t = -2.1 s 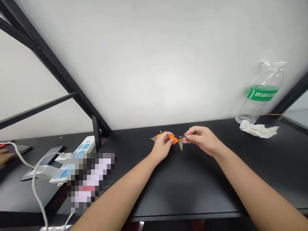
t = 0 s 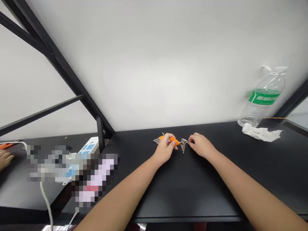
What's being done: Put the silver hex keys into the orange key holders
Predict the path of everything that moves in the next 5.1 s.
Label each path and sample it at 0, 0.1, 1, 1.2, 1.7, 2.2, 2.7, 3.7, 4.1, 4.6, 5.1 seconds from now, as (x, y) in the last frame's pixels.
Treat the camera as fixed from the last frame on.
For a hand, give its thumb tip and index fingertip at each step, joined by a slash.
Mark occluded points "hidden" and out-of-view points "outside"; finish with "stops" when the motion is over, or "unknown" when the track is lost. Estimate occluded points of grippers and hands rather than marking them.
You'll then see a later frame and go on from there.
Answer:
silver hex key: (186, 142) (185, 141) (187, 142) (183, 139) (183, 141) (183, 140) (181, 145) hidden hidden hidden hidden
silver hex key: hidden hidden hidden hidden hidden hidden hidden (182, 142) (182, 142) (189, 150) (184, 139)
right hand: (191, 141)/(190, 144) (191, 143)/(190, 144) (192, 142)/(190, 142) (191, 141)/(188, 140) (190, 140)/(187, 141) (190, 141)/(187, 143) (183, 147)/(180, 146) (189, 143)/(185, 140) (189, 143)/(184, 143) (195, 146)/(195, 147) (189, 138)/(194, 139)

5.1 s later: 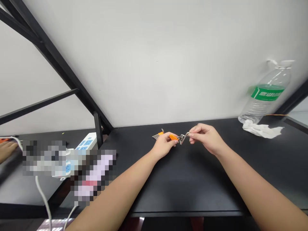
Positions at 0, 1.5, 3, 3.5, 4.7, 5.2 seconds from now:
silver hex key: (182, 139) (182, 139) (182, 139) (194, 151) (184, 138) (184, 139)
right hand: (190, 136)/(195, 137) (185, 135)/(189, 137) (190, 141)/(186, 141) (193, 144)/(191, 148) (186, 140)/(189, 142) (185, 137)/(189, 141)

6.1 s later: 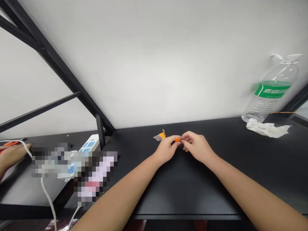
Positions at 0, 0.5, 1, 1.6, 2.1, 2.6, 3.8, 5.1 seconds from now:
orange hex key holder: (177, 139) (177, 141) (175, 141) (178, 141) (175, 139) (176, 138) (176, 141) (179, 150)
thin silver hex key: hidden hidden hidden hidden (183, 138) (191, 142) (181, 136) (186, 146)
left hand: (179, 143)/(184, 141) (183, 144)/(183, 145) (182, 143)/(180, 143) (181, 143)/(176, 143) (179, 140)/(176, 138) (179, 140)/(176, 138) (179, 140)/(178, 141) (181, 149)/(179, 149)
right hand: (183, 141)/(182, 141) (186, 142)/(182, 144) (181, 140)/(180, 141) (183, 142)/(181, 143) (188, 141)/(183, 139) (193, 142)/(192, 145) (187, 135)/(186, 136) (190, 145)/(188, 146)

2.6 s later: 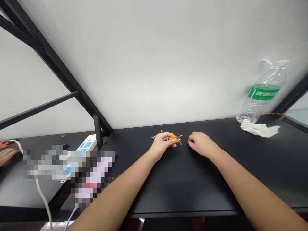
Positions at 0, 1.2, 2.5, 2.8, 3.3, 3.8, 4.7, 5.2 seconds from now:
orange hex key holder: (174, 139) (174, 141) (177, 149) (176, 149) (179, 151) (170, 141) (175, 143) (176, 145)
thin silver hex key: (188, 142) (179, 136) (183, 146) (182, 145) (182, 148) hidden hidden hidden
small silver hex key: hidden hidden hidden hidden hidden (180, 138) (187, 139) (179, 140)
left hand: (177, 141)/(174, 139) (177, 140)/(176, 142) (179, 149)/(177, 149) (179, 148)/(176, 148) (182, 152)/(178, 152) (173, 138)/(172, 140) (177, 143)/(175, 143) (178, 144)/(177, 144)
right hand: (191, 142)/(189, 145) (184, 135)/(183, 136) (187, 145)/(186, 145) (187, 142)/(184, 139) (180, 146)/(179, 144) (184, 147)/(177, 143) (192, 144)/(185, 139) (181, 138)/(181, 139)

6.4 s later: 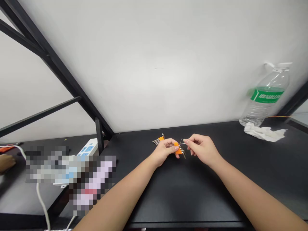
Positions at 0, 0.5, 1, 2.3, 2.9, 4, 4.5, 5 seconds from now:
tiny silver hex key: (181, 141) (181, 141) (181, 141) (189, 146) (190, 141) (181, 143) (182, 145) hidden
left hand: (180, 147)/(178, 148) (180, 147)/(178, 148) (180, 148)/(179, 148) (178, 143)/(175, 142) (181, 148)/(174, 149) (179, 145)/(174, 147) (179, 147)/(174, 149) (178, 144)/(175, 146)
right hand: (184, 139)/(189, 148) (184, 139)/(190, 148) (184, 139)/(193, 149) (191, 146)/(189, 149) (190, 143)/(188, 143) (182, 146)/(181, 146) (182, 143)/(180, 146) (180, 143)/(181, 146)

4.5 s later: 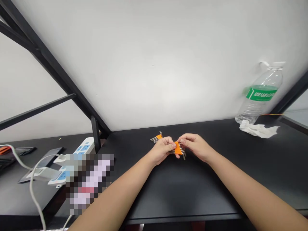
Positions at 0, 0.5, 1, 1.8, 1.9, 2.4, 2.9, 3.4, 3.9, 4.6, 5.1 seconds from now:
orange hex key holder: (178, 148) (177, 146) (181, 143) (183, 143) (180, 144) (175, 144) (175, 143) (175, 142) (174, 141) (175, 142) (179, 145)
left hand: (177, 144)/(172, 146) (176, 141)/(173, 144) (174, 141)/(175, 143) (162, 137)/(162, 132) (169, 139)/(169, 136) (176, 149)/(176, 143) (179, 151)/(179, 140) (179, 148)/(178, 138) (177, 146)/(177, 136) (179, 147)/(178, 137) (182, 151)/(183, 138)
right hand: (180, 140)/(178, 143) (178, 141)/(178, 144) (180, 145)/(180, 144) (188, 146)/(185, 144) (186, 148)/(183, 145) (179, 149)/(179, 145) (180, 148)/(181, 147) (179, 142)/(182, 149) (180, 143)/(183, 148) (179, 140)/(177, 142) (178, 136)/(181, 145)

